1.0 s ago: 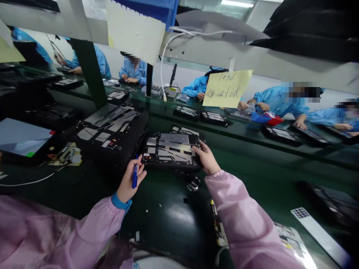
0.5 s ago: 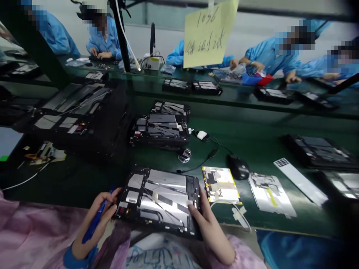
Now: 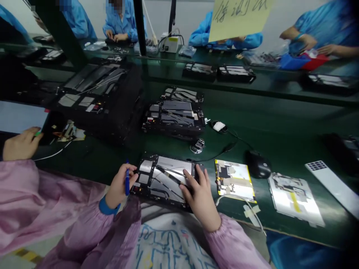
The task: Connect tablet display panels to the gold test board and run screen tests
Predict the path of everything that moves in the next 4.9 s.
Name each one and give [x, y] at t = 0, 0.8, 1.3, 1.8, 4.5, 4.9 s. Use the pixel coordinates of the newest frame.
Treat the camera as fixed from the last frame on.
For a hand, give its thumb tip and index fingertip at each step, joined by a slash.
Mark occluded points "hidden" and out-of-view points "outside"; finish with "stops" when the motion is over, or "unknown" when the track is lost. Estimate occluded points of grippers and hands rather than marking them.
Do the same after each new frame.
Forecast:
black tablet display panel: [164, 182] [160, 180] [168, 182] [173, 176] [181, 215] [190, 190]
blue marker pen: [127, 179] [120, 176] [110, 188] [108, 187] hidden [111, 188]
left hand: [136, 174]/[133, 171] [132, 166]/[126, 168] [125, 173]/[115, 188] [122, 170]/[110, 191] unknown
right hand: [182, 185]/[183, 172] [175, 188]/[176, 185] [203, 193]/[185, 181] [201, 171]/[194, 162] [262, 186]/[214, 176] [255, 197]/[219, 170]

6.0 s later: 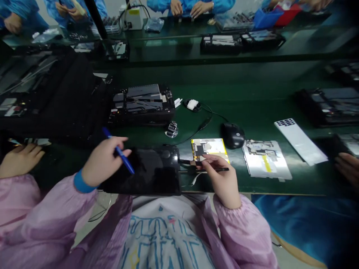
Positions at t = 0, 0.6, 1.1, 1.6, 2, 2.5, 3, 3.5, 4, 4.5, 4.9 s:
black tablet display panel: [143, 170] [158, 174] stops
blue marker pen: [118, 151] [191, 154] [193, 152] [193, 154] [194, 154] [195, 154] [200, 170] [208, 172] [192, 156] [195, 160] [195, 159]
left hand: [131, 152]/[124, 152] [192, 154]/[193, 155] [190, 149]/[194, 152] [191, 152]/[194, 154] [193, 152]/[195, 154] [195, 153]/[196, 154] [202, 170]/[203, 170] [214, 173]/[210, 170] [194, 154]/[194, 155] [195, 159]/[196, 160] [196, 157]/[196, 158]
right hand: [202, 160]/[203, 157] [208, 163]/[206, 159] [201, 165]/[198, 155] [200, 166]/[199, 156] [201, 166]/[199, 155] [200, 165]/[196, 154] [218, 171]/[214, 164] [225, 169]/[221, 169] [205, 166]/[201, 158] [205, 168]/[202, 163] [203, 168]/[201, 159]

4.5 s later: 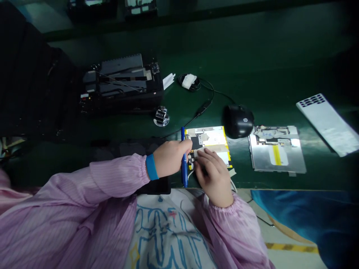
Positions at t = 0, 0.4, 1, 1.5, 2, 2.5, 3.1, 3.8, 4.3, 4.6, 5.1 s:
black tablet display panel: [135, 161] [135, 161] [135, 161] [127, 168] [125, 174] [118, 173] [116, 175] [108, 182] [105, 180] [111, 176] [115, 175]
blue marker pen: [184, 157] [184, 156] [183, 154] [94, 145] [83, 155] [79, 151] [83, 152] [67, 156] [63, 156] stops
clear protective film: hidden hidden hidden hidden hidden hidden hidden [110, 182] [114, 186] [112, 191] [109, 202]
left hand: [184, 155]/[185, 157] [185, 153]/[185, 155] [187, 152]/[185, 153] [109, 142]/[102, 140] [92, 150]/[85, 151] [89, 141]/[85, 145] [89, 142]/[87, 148] [64, 142]/[81, 146] [61, 146]/[75, 147] [65, 145]/[78, 147] [66, 144]/[77, 145]
right hand: [196, 164]/[194, 158] [194, 164]/[192, 154] [196, 163]/[190, 151] [203, 152]/[203, 135] [201, 150]/[199, 134] [133, 183]/[131, 163] [120, 198]/[105, 190] [86, 148]/[86, 148] [130, 180]/[132, 181] unknown

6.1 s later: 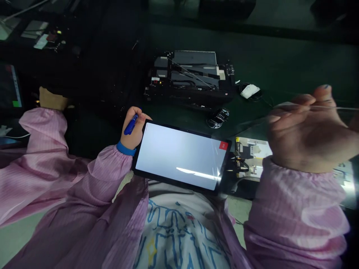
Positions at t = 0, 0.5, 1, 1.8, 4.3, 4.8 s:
clear protective film: [244, 138] [222, 160] [187, 161] hidden hidden hidden
left hand: [144, 112]/[142, 118] [144, 112]/[142, 119] [151, 127]/[143, 122] [137, 110]/[142, 119] [144, 111]/[146, 119] unknown
right hand: [304, 123]/[344, 118] [272, 118]/[240, 129] [229, 151]/[211, 138] [220, 177]/[221, 162] [185, 185]/[177, 176] [263, 145]/[254, 140]

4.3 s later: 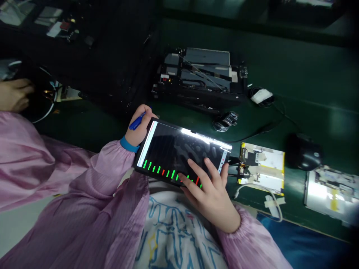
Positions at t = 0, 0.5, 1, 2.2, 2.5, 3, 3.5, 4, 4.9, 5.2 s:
blue marker pen: [137, 121] [138, 119] [139, 117] [148, 114] [144, 113] [146, 114] [144, 114] [147, 113] [147, 114] [145, 116]
black USB adapter cable: [266, 126] [266, 126] [281, 120] [298, 123] [307, 123] [291, 122] [286, 125] [286, 121] [280, 123] [278, 123]
right hand: [186, 185]/[179, 176] [271, 153]/[261, 146] [232, 139]/[226, 135] [249, 171]/[243, 166] [266, 173]/[264, 166] [250, 170]/[244, 162] [247, 170]/[239, 165] [246, 169]/[245, 172] [246, 167]/[246, 175] [243, 168]/[243, 174]

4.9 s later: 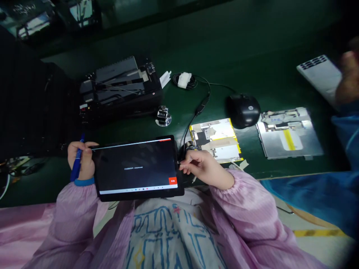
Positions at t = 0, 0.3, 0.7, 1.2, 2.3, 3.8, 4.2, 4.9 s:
blue marker pen: [77, 159] [77, 162] [74, 164] [79, 164] [77, 160] [85, 158] stops
left hand: [91, 148]/[84, 148] [88, 149]/[83, 150] [86, 153]/[83, 153] [93, 155]/[87, 155] [91, 151]/[85, 150] [101, 149]/[91, 149] [101, 149]/[91, 148] [103, 146]/[92, 147]
right hand: [180, 164]/[189, 168] [178, 167]/[187, 169] [179, 169]/[175, 164] [179, 170]/[178, 170] [189, 174]/[185, 172] [185, 169]/[188, 172] [185, 169]/[188, 172] [183, 168]/[186, 170]

